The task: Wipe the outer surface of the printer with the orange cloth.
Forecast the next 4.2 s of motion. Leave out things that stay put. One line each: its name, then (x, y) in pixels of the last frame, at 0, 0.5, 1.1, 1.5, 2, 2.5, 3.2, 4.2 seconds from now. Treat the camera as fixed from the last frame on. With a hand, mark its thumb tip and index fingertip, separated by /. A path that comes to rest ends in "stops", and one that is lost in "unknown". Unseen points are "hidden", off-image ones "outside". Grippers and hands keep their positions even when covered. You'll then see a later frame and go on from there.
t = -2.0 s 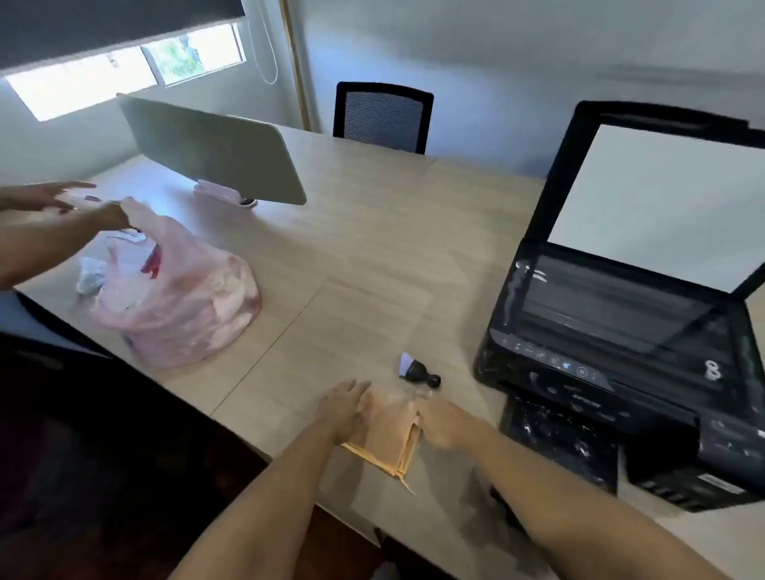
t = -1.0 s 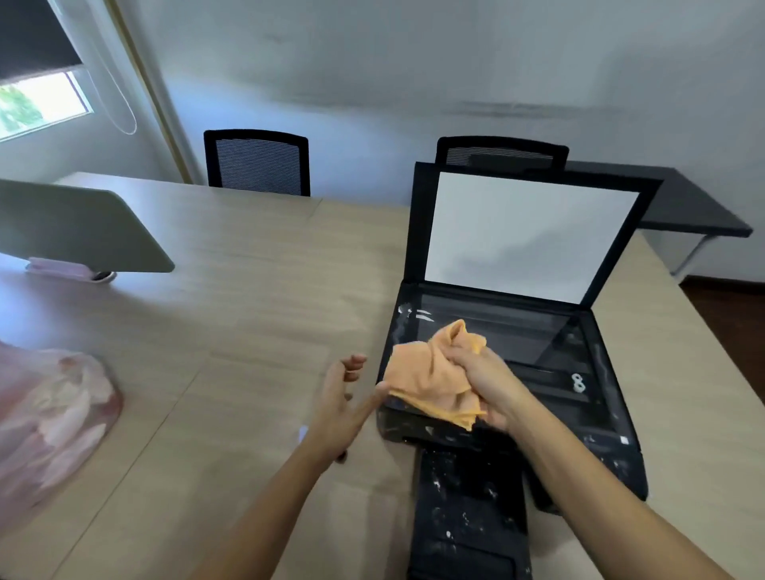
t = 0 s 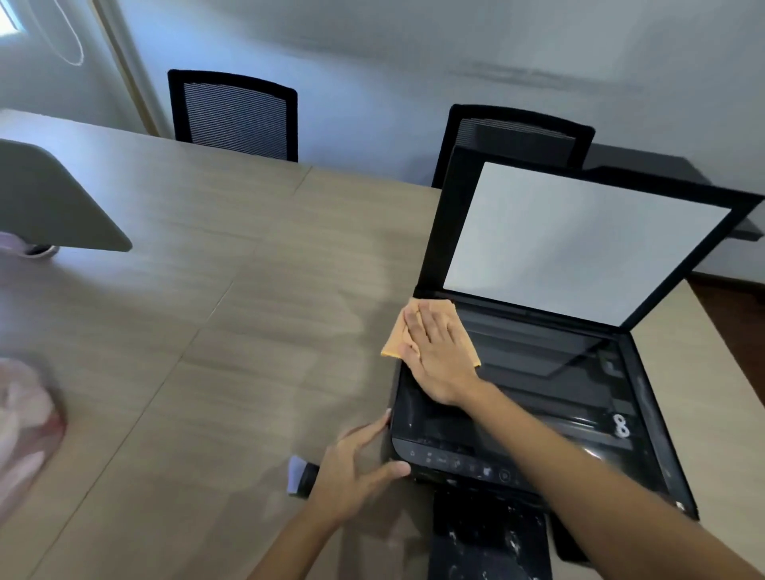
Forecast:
orange cloth: (430, 334) (428, 360) (444, 400) (496, 441) (445, 450) (493, 474) (722, 419) (680, 494)
left hand: (412, 466)/(394, 410) (408, 463)/(390, 408) (398, 463)/(389, 418) (390, 455)/(390, 413) (371, 405)/(396, 420) (398, 371)/(400, 372) (431, 378)/(392, 361) (440, 372)/(401, 365)
right hand: (403, 344)/(411, 307) (407, 363)/(405, 333) (409, 390)/(416, 351) (455, 428)/(461, 385) (401, 456)/(391, 415) (469, 481)/(442, 441) (735, 400)/(741, 374) (686, 476)/(657, 454)

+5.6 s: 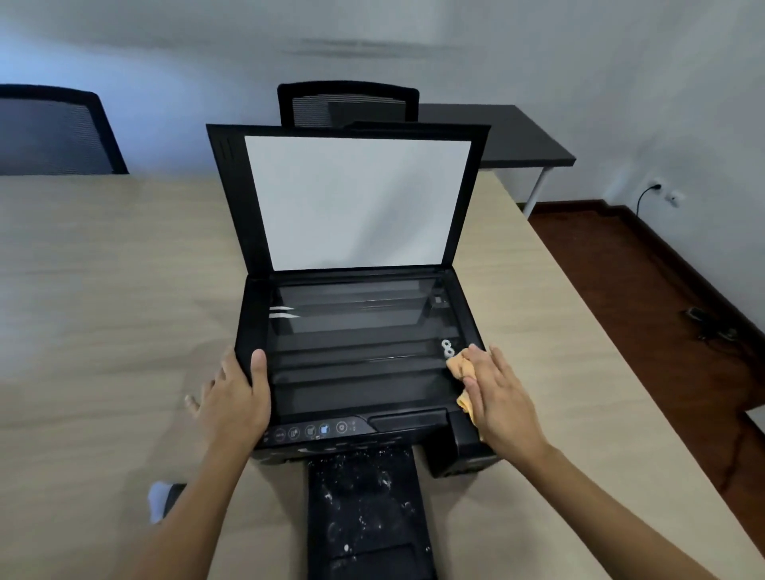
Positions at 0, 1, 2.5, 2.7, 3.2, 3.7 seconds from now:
orange cloth: (466, 383) (415, 400) (293, 300) (309, 318) (447, 357) (433, 416)
left hand: (256, 357)/(234, 365) (220, 359)/(221, 345) (162, 404)/(216, 369) (230, 376)/(245, 363) (230, 376)/(232, 352) (230, 374)/(233, 352)
right hand: (470, 376)/(467, 354) (384, 408)/(365, 378) (256, 308)/(243, 291) (274, 324)/(263, 304) (456, 370)/(442, 340) (403, 424)/(388, 381)

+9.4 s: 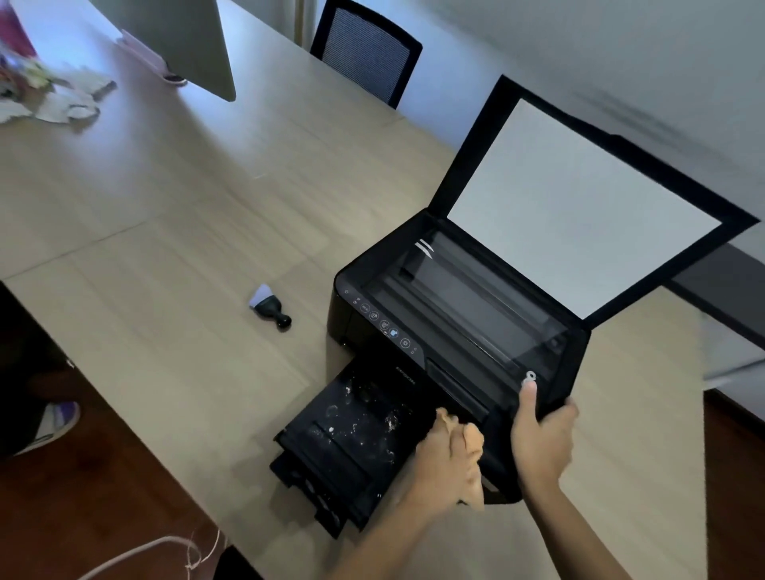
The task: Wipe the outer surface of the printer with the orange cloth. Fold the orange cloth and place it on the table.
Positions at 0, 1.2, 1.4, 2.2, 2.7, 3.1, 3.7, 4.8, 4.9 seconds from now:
orange cloth: (466, 454) (432, 474) (425, 492) (480, 509) (244, 324) (140, 242) (139, 309) (128, 308) (120, 309)
left hand: (458, 424)/(447, 410) (444, 451)/(448, 440) (456, 446)/(447, 437) (466, 480)/(478, 478) (260, 352)/(309, 302) (129, 218)/(139, 212) (40, 308)/(60, 304) (106, 255)/(152, 291) (126, 270)/(142, 291)
right hand: (535, 383)/(556, 397) (535, 383)/(558, 396) (536, 384)/(562, 396) (548, 390)/(565, 398) (293, 344)/(308, 287) (206, 276)/(218, 271) (187, 375)/(189, 360) (147, 289)/(172, 292) (148, 294)/(163, 294)

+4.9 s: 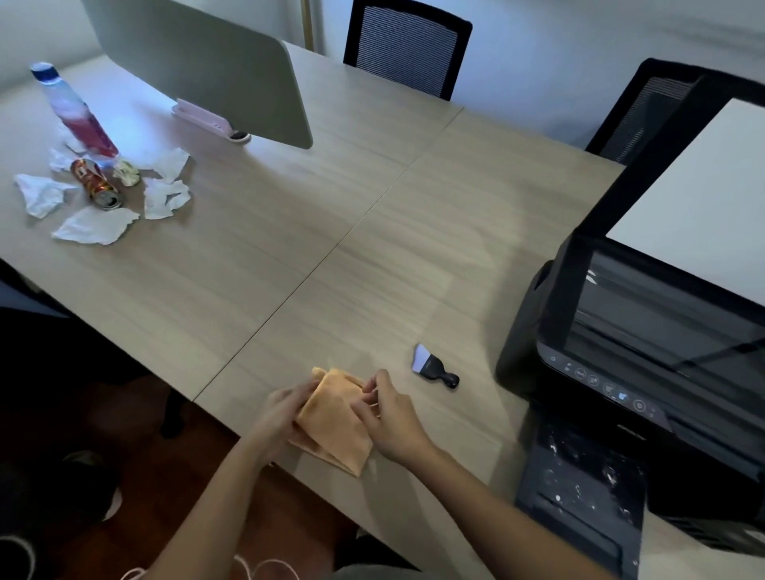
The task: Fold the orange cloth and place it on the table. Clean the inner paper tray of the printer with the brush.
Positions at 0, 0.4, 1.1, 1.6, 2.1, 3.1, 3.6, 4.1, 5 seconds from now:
orange cloth: (333, 421) (333, 418) (361, 411) stops
small black brush with pale bristles: (433, 367) (433, 367) (430, 365) (515, 431) (523, 533) (678, 514) (660, 481) (658, 474) (573, 450)
left hand: (315, 374)/(328, 388) (302, 403)/(300, 374) (370, 409)/(363, 379) (450, 459)/(442, 444) (510, 510)/(514, 533) (517, 516)/(528, 541) (514, 520)/(526, 539) (518, 514)/(529, 537) (516, 518)/(523, 539)
right hand: (355, 400)/(365, 396) (358, 456)/(344, 421) (435, 372)/(443, 357) (532, 448)/(538, 446) (544, 523)/(554, 550) (694, 512)/(691, 526) (677, 495)/(675, 503) (655, 466)/(659, 464) (582, 449)/(576, 453)

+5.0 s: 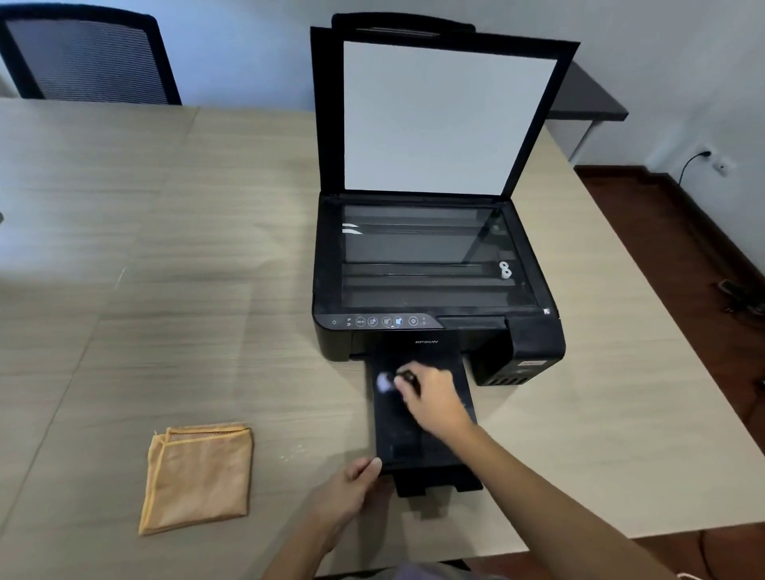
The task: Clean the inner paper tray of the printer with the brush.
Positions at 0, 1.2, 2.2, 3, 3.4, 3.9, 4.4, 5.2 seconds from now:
small black brush with pale bristles: (398, 381) (411, 415) (478, 431) (482, 396) (391, 380) (426, 377) (456, 362) (399, 441)
right hand: (397, 379)/(398, 383) (405, 420)/(417, 428) (477, 431)/(495, 445) (484, 396)/(488, 402) (399, 385)/(395, 371) (428, 382)/(421, 374) (453, 369)/(455, 361) (399, 430)/(412, 436)

